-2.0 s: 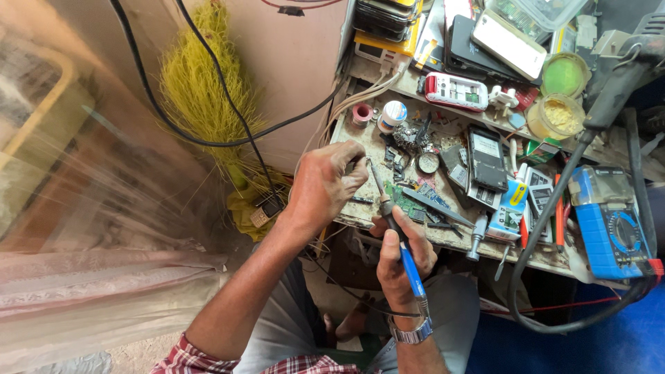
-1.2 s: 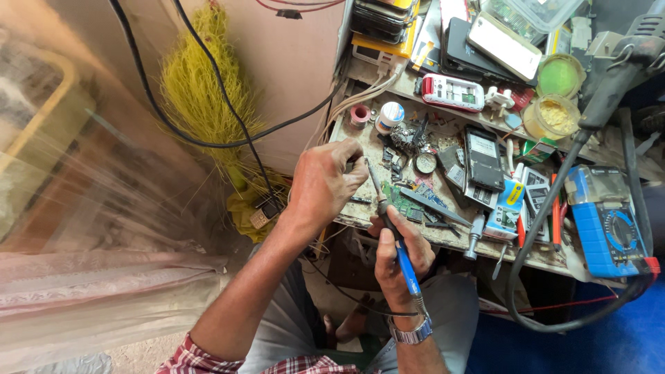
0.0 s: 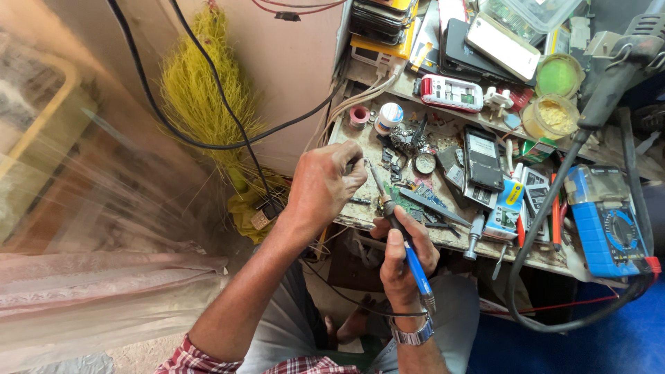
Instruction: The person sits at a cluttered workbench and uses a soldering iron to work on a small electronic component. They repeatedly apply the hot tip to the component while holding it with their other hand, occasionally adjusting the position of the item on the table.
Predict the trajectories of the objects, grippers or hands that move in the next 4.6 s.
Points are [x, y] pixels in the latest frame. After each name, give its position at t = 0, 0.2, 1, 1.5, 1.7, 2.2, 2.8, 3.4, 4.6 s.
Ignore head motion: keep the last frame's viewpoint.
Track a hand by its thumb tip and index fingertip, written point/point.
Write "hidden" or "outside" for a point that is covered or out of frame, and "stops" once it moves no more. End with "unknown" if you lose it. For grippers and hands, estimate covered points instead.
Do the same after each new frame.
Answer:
blue-handled soldering iron: [402, 235] [404, 235] [431, 230] [430, 230] [430, 229] [447, 228] [449, 230] [448, 230] [399, 164]
right hand: [396, 231]/[398, 207] [399, 233]/[402, 207] [426, 230]/[432, 204] [425, 229]/[431, 204] [427, 229]/[432, 205] [437, 235]/[456, 209] [419, 220]/[429, 211] [417, 218]/[427, 210] [361, 170]/[383, 156]

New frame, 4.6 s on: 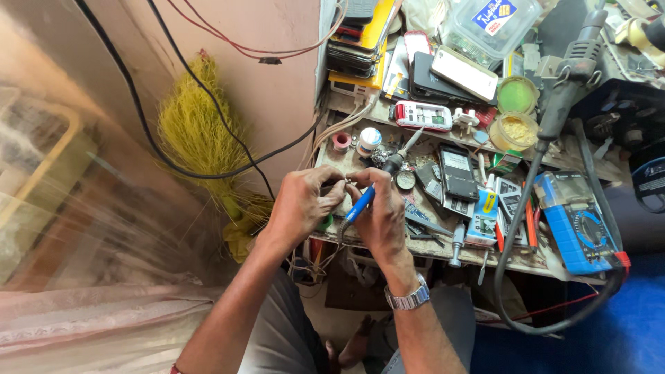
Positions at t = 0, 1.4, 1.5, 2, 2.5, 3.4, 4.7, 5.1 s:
blue-handled soldering iron: [380, 180] [394, 184] [402, 187] [420, 226] [406, 225] [389, 243] stops
right hand: [347, 187]/[365, 173] [356, 188]/[372, 178] [362, 188]/[379, 181] [406, 244]/[436, 208] [406, 241]/[410, 209] [382, 236]/[386, 219] stops

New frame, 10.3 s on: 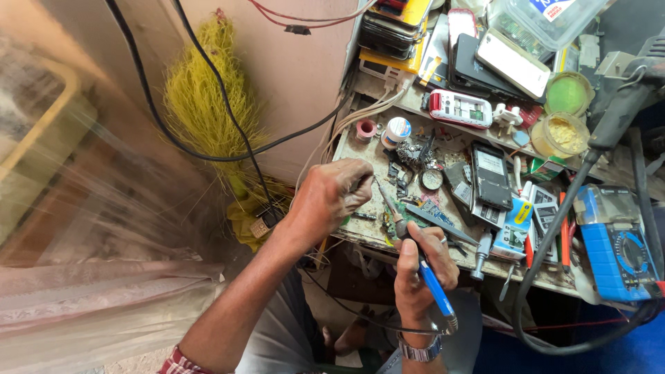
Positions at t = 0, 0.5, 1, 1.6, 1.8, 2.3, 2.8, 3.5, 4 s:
blue-handled soldering iron: [414, 249] [414, 248] [415, 248] [411, 250] [411, 249] [418, 252] [421, 254] [419, 252] [426, 238]
right hand: [409, 240]/[412, 222] [409, 239]/[412, 220] [408, 239]/[411, 220] [406, 239]/[409, 222] [406, 239]/[409, 222] [413, 242]/[415, 224] [412, 241]/[415, 222] [411, 239]/[412, 218] [414, 236]/[424, 209]

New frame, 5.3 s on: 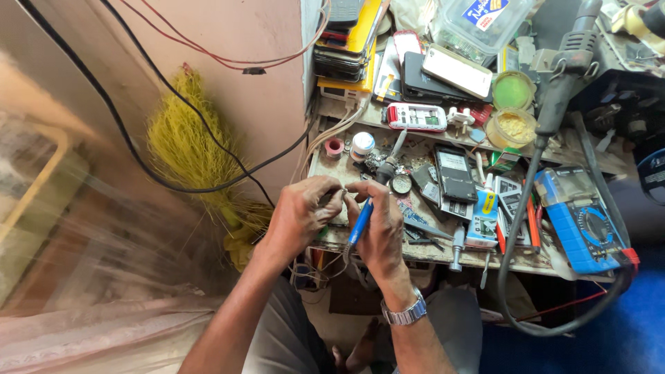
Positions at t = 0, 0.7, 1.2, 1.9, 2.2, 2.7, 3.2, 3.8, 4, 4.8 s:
blue-handled soldering iron: [376, 190] [376, 188] [377, 189] [377, 189] [378, 190] [377, 189] [379, 189] [393, 196] [400, 208] [393, 241]
small electronic component: [344, 189] [343, 189] [342, 190] [342, 190] [341, 191] [341, 191] [341, 192] [340, 196] [341, 198] [348, 223]
left hand: [341, 199]/[337, 189] [341, 200]/[337, 189] [340, 199]/[337, 188] [333, 194]/[334, 187] [331, 193]/[335, 186] [333, 198]/[334, 189] [331, 199]/[332, 190] [330, 202]/[332, 192] [330, 206]/[331, 193] [341, 235]/[341, 215]
right hand: [346, 201]/[360, 185] [346, 200]/[359, 186] [345, 201]/[361, 186] [347, 199]/[363, 185] [342, 201]/[363, 186] [343, 199]/[365, 186] [345, 198]/[365, 184] [363, 202]/[376, 191] [369, 212]/[383, 204] [370, 239]/[378, 232]

